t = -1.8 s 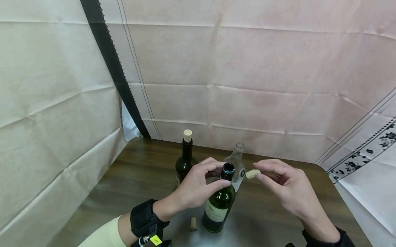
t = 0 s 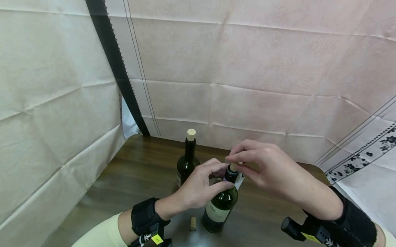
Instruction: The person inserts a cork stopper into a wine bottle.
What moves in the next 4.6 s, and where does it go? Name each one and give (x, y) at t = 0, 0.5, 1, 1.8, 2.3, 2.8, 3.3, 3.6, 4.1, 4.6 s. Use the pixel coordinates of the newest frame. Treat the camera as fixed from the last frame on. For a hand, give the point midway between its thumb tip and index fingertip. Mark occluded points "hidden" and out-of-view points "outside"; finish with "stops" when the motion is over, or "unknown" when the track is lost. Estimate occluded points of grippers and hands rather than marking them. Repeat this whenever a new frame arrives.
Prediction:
green wine bottle with cream label: (221, 202) (221, 201) (221, 201) (221, 204) (221, 202) (221, 199) (221, 200) (220, 196) (218, 180) (215, 172)
tan cork stopper: (233, 167) (233, 165) (234, 165) (234, 167) (234, 167) (234, 165) (234, 163) (231, 156) (230, 142) (225, 135)
left hand: (233, 177) (232, 177) (233, 177) (233, 179) (233, 178) (232, 176) (233, 176) (229, 170) (226, 152) (222, 144)
right hand: (229, 166) (228, 166) (227, 167) (233, 165) (234, 165) (236, 164) (236, 164) (258, 167) (267, 187) (266, 193)

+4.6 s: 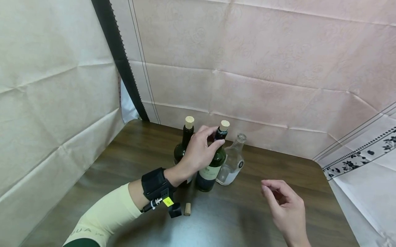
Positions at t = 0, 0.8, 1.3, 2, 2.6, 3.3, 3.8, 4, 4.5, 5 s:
tan cork stopper: (187, 209) (187, 209) (187, 209) (187, 209) (186, 206) (187, 206) (198, 204) (202, 204) (209, 205) (208, 207)
left hand: (221, 135) (216, 138) (203, 180) (185, 197) (181, 199) (182, 199) (192, 203) (195, 203) (202, 207) (202, 209)
right hand: (262, 186) (248, 190) (230, 196) (212, 208) (188, 208) (187, 207) (199, 204) (204, 203) (212, 204) (213, 209)

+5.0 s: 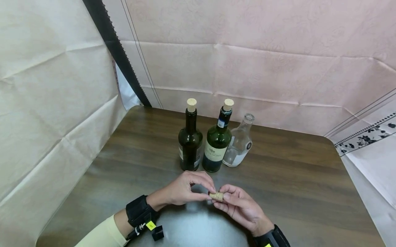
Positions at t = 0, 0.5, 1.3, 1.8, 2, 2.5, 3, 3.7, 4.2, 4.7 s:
tan cork stopper: (217, 196) (217, 194) (218, 191) (226, 190) (236, 189) (240, 191) (243, 192) (241, 193) (245, 195) (256, 194)
left hand: (210, 196) (210, 194) (213, 191) (221, 190) (232, 182) (255, 150) (257, 135) (248, 135) (249, 129) (250, 123)
right hand: (221, 196) (228, 190) (220, 197) (228, 195) (236, 192) (243, 196) (244, 197) (243, 198) (246, 200) (254, 199)

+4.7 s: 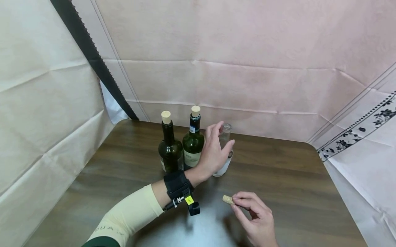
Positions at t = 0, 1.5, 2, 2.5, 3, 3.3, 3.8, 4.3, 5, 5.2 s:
tan cork stopper: (228, 200) (235, 194) (231, 196) (228, 195) (226, 191) (223, 185) (205, 167) (191, 168) (195, 170) (194, 170)
clear glass bottle: (224, 150) (217, 174) (199, 189) (189, 194) (188, 194) (188, 195) (186, 196) stops
left hand: (227, 132) (224, 150) (209, 166) (202, 173) (201, 173) (200, 175) stops
right hand: (231, 205) (239, 199) (235, 200) (232, 200) (231, 197) (227, 189) (208, 167) (193, 165) (193, 172) (193, 172)

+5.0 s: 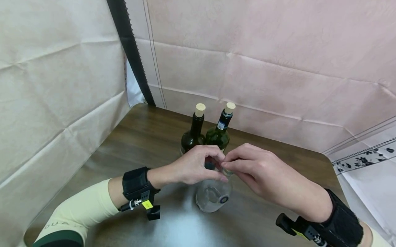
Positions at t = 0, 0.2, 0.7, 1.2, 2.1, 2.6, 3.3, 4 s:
tan cork stopper: (228, 169) (227, 169) (228, 170) (231, 167) (230, 169) (230, 168) (231, 167) (249, 157)
clear glass bottle: (214, 191) (214, 191) (214, 192) (215, 194) (215, 193) (216, 192) (217, 192) (233, 186)
left hand: (225, 175) (225, 174) (226, 174) (230, 172) (228, 174) (228, 173) (228, 175) (248, 170)
right hand: (226, 171) (226, 171) (224, 171) (233, 167) (229, 168) (230, 169) (235, 168) (271, 178)

